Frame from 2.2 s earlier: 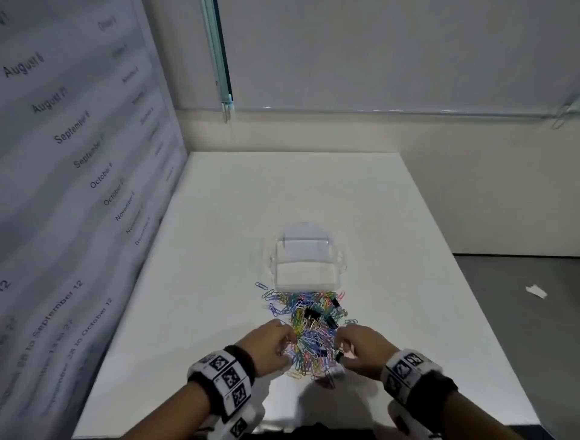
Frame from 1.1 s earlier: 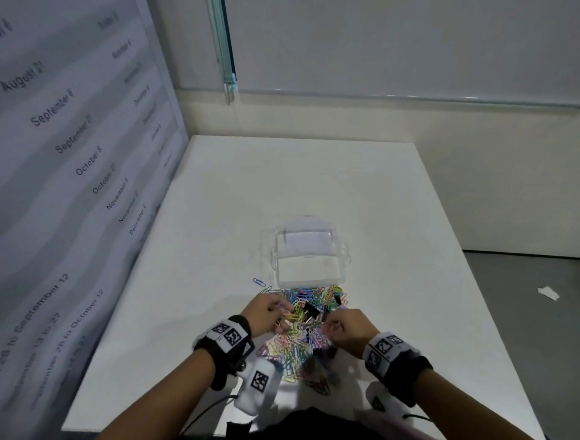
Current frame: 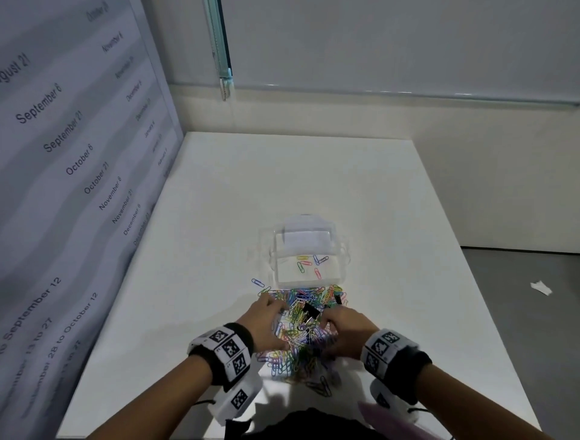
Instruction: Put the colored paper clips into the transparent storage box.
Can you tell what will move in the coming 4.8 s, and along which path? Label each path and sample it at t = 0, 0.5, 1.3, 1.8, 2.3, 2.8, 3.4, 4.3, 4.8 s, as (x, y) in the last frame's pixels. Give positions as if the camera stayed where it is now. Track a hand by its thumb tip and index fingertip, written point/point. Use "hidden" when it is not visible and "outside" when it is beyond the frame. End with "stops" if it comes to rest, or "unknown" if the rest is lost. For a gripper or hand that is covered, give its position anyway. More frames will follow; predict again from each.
left hand: (292, 344)/(290, 307) (294, 335)/(292, 320) (277, 260)/(290, 260) (285, 289)/(291, 287) (293, 344)/(290, 292) (295, 328)/(293, 309) (272, 307)/(283, 307) (285, 249)/(292, 249) (285, 326)/(280, 282)
right hand: (325, 352)/(322, 327) (328, 330)/(319, 330) (329, 330)/(326, 331) (330, 256)/(323, 254) (339, 336)/(334, 319) (324, 336)/(320, 321) (341, 332)/(337, 318) (337, 253)/(327, 251) (318, 331)/(312, 300)

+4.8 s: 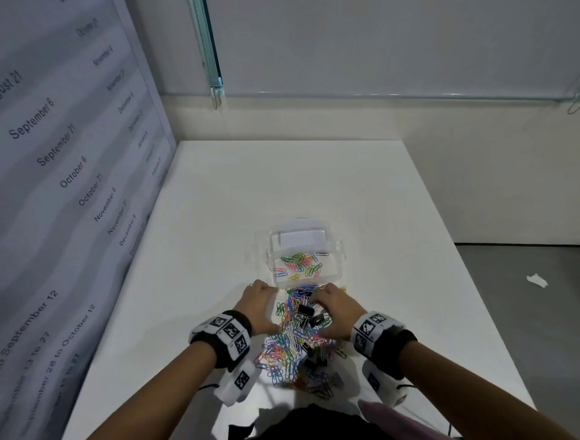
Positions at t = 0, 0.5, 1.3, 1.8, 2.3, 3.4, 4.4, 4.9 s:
large black binder clip: (305, 310) (305, 310) (305, 310) (305, 310) (305, 310) (304, 318) (293, 302) (293, 302)
bunch of colored paper clips: (295, 332) (300, 335) (303, 337) (305, 336) (305, 336) (298, 346) (307, 326) (307, 325)
left hand: (285, 329)/(278, 286) (283, 308)/(283, 300) (283, 322)/(285, 311) (275, 283)/(287, 283) (282, 260)/(288, 258) (290, 382)/(289, 314) (266, 318)/(279, 320) (276, 288)/(285, 286)
right hand: (317, 332)/(311, 302) (322, 341)/(321, 312) (327, 351)/(328, 336) (346, 326)/(340, 324) (342, 344)/(337, 341) (327, 376)/(310, 330) (351, 319)/(340, 312) (339, 328)/(335, 325)

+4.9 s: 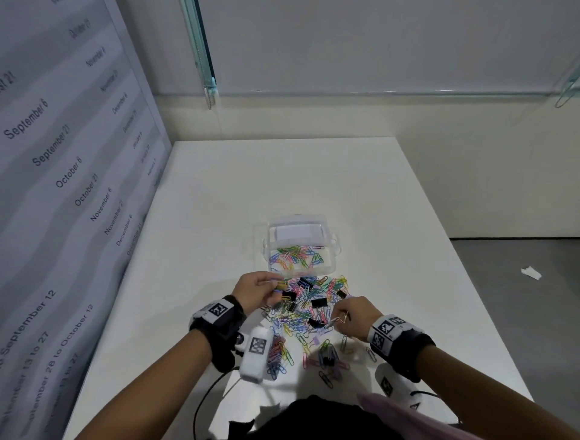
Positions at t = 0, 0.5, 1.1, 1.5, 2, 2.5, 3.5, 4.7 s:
left hand: (274, 284)/(282, 281) (282, 247)/(293, 249) (275, 297)/(265, 271) (287, 342)/(277, 300) (269, 298)/(272, 296) (272, 277)/(278, 276) (293, 300)/(300, 283) (251, 292)/(258, 283)
right hand: (337, 321)/(333, 318) (330, 259)/(325, 257) (313, 287)/(297, 282) (297, 313)/(283, 285) (307, 284)/(306, 286) (317, 249)/(314, 248) (324, 305)/(320, 298) (310, 300)/(300, 296)

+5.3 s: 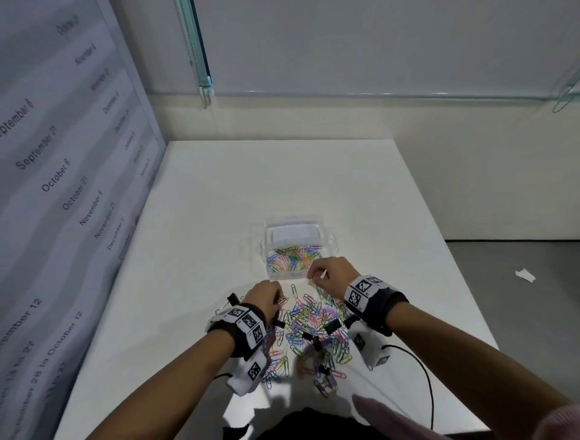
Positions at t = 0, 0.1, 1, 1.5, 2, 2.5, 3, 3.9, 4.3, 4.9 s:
bunch of colored paper clips: (308, 328) (308, 328) (308, 328) (308, 328) (299, 332) (305, 332) (305, 332) (299, 328) (289, 343) (289, 343)
left hand: (279, 303)/(279, 294) (280, 301)/(278, 296) (279, 264)/(293, 262) (292, 335)/(294, 312) (293, 344)/(292, 319) (288, 327)/(288, 326) (283, 257)/(289, 250) (288, 334)/(286, 332) (256, 304)/(263, 309) (283, 332)/(271, 324)
right hand: (315, 276)/(309, 278) (316, 264)/(310, 264) (312, 310)/(305, 306) (317, 247)/(309, 245) (306, 342)/(302, 321) (316, 298)/(311, 300) (318, 276)/(307, 272) (319, 335)/(312, 333) (303, 311)/(300, 316) (294, 323)/(293, 316)

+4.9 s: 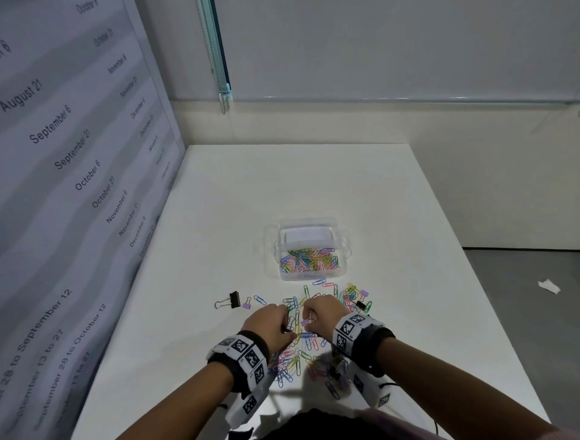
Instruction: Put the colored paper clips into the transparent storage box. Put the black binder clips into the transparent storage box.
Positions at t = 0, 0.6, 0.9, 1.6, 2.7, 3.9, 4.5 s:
large black binder clip: (233, 300) (233, 300) (233, 300) (215, 283) stops
small black binder clip: (285, 328) hidden hidden hidden (222, 305) stops
medium black binder clip: (321, 338) (321, 338) (327, 339) (367, 326) hidden hidden hidden
bunch of colored paper clips: (304, 340) (304, 340) (304, 340) (304, 340) (299, 322) (297, 346) (297, 346)
left hand: (295, 332)/(283, 324) (278, 316)/(279, 319) (275, 308)/(278, 311) (231, 295)/(239, 294) (297, 323)/(296, 311) (284, 286)/(295, 283) (288, 302)/(297, 285)
right hand: (306, 323)/(305, 317) (317, 325)/(306, 325) (319, 327)/(316, 326) (374, 316)/(370, 315) (313, 327)/(309, 318) (318, 293)/(312, 295) (316, 284)/(307, 290)

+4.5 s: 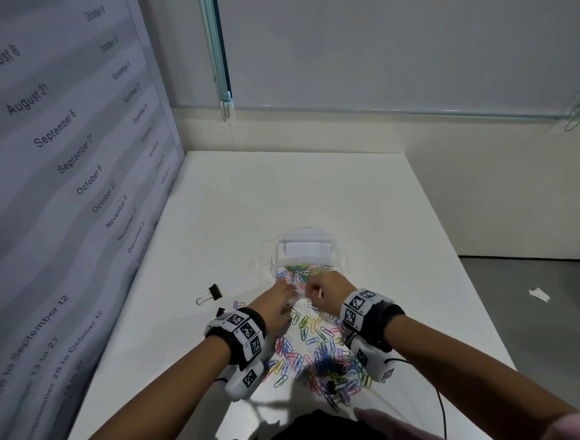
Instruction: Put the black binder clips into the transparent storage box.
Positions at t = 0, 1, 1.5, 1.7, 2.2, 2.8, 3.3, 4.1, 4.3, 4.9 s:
bunch of colored paper clips: (312, 352) (312, 352) (296, 358) (299, 352) (317, 360) (317, 360) (317, 360) (294, 353) (297, 342) (322, 268)
left hand: (288, 309)/(297, 292) (263, 333)/(275, 316) (289, 373)/(290, 328) (285, 336)/(288, 327) (285, 282)/(302, 292) (286, 287)/(299, 287) (272, 380)/(273, 319) (290, 359)/(288, 334) (283, 343)/(287, 337) (285, 365)/(285, 329)
right hand: (317, 291)/(308, 297) (310, 330)/(287, 322) (300, 367)/(291, 335) (310, 335)/(302, 336) (327, 284)/(318, 287) (303, 342)/(298, 311) (292, 344)/(285, 304) (292, 365)/(285, 341) (306, 341)/(298, 336) (323, 265)/(318, 258)

